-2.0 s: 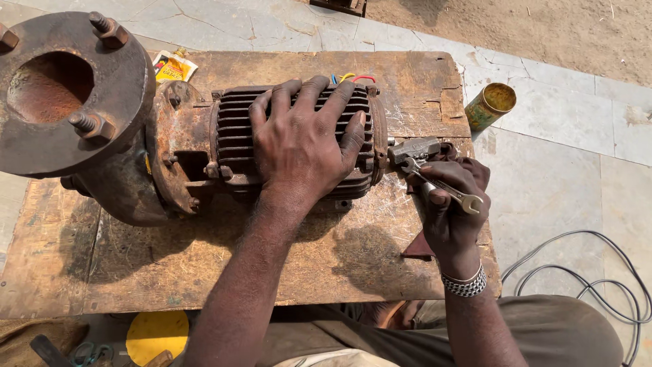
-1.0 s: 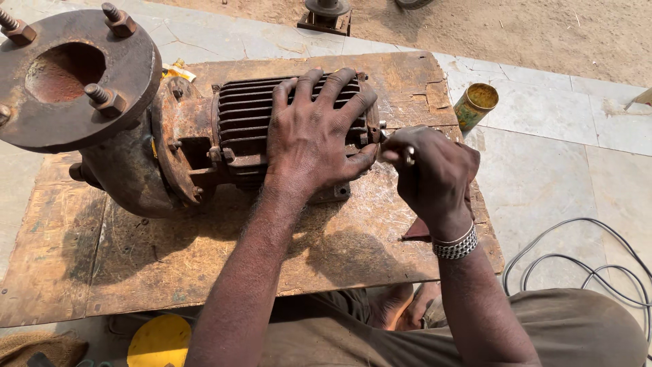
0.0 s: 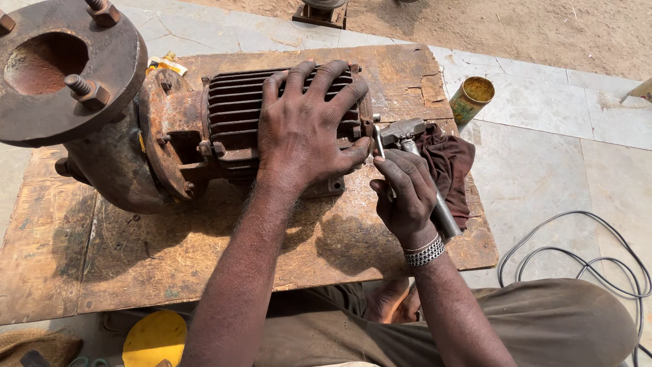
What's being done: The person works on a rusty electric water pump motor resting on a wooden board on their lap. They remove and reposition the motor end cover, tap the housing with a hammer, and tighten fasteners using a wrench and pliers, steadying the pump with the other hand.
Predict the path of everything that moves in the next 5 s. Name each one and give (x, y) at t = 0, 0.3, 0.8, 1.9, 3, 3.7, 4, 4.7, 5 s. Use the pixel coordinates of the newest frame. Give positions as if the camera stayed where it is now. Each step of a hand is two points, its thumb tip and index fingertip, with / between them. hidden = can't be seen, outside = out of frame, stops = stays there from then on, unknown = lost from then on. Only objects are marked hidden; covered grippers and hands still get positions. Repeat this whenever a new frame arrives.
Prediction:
small steel open-end wrench: (382, 155) (394, 142) (433, 132) (398, 102) (377, 153) (377, 161) (375, 160) (387, 114) (425, 108)
left hand: (365, 143)/(358, 81) (366, 145)/(356, 83) (364, 143)/(358, 84) (362, 142)/(356, 83) (360, 143)/(355, 82) (360, 141)/(355, 82) (359, 142)/(352, 75) (361, 147)/(349, 75) (363, 99)/(338, 58)
right hand: (370, 173)/(378, 158) (375, 136)/(382, 131) (437, 127)/(435, 123) (397, 79)/(395, 97) (363, 180)/(367, 166) (364, 185)/(370, 165) (358, 203)/(367, 178) (391, 107)/(389, 117) (445, 117)/(427, 102)

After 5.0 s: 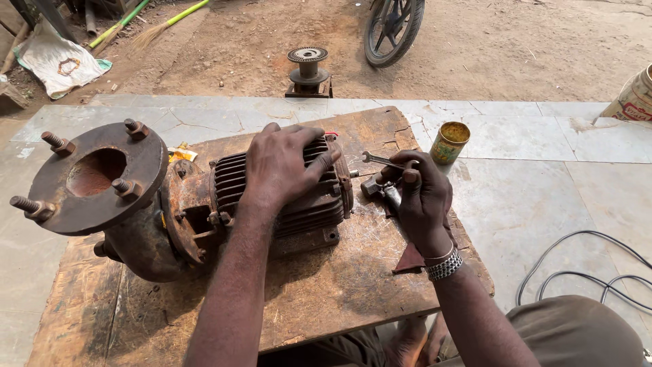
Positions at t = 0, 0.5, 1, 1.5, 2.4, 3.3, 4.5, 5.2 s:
small steel open-end wrench: (389, 163) (350, 144) (350, 138) (344, 115) (353, 128) (341, 126) (348, 145) (350, 140)
left hand: (341, 161)/(318, 132) (325, 139)/(319, 137) (326, 136)/(323, 135) (326, 134)/(325, 136) (325, 139)/(318, 140) (320, 141)/(315, 138) (329, 135)/(322, 136) (329, 136)/(323, 139)
right hand: (404, 168)/(392, 158) (344, 151)/(346, 139) (347, 143)/(350, 134) (335, 98)/(337, 114) (334, 133)/(335, 137) (325, 132)/(330, 140) (341, 145)/(341, 139) (340, 141)/(342, 136)

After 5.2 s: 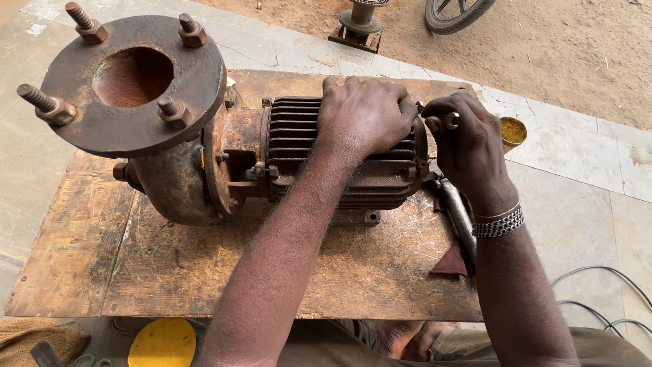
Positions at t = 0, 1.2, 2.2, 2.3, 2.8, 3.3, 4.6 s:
small steel open-end wrench: (439, 116) (436, 107) (435, 83) (417, 86) (436, 109) (431, 95) (426, 93)
right hand: (426, 114)/(430, 109) (425, 94)/(427, 97) (428, 66)/(424, 84) (417, 54)/(410, 81) (431, 103)/(433, 99) (423, 95)/(423, 101) (420, 89)/(422, 97)

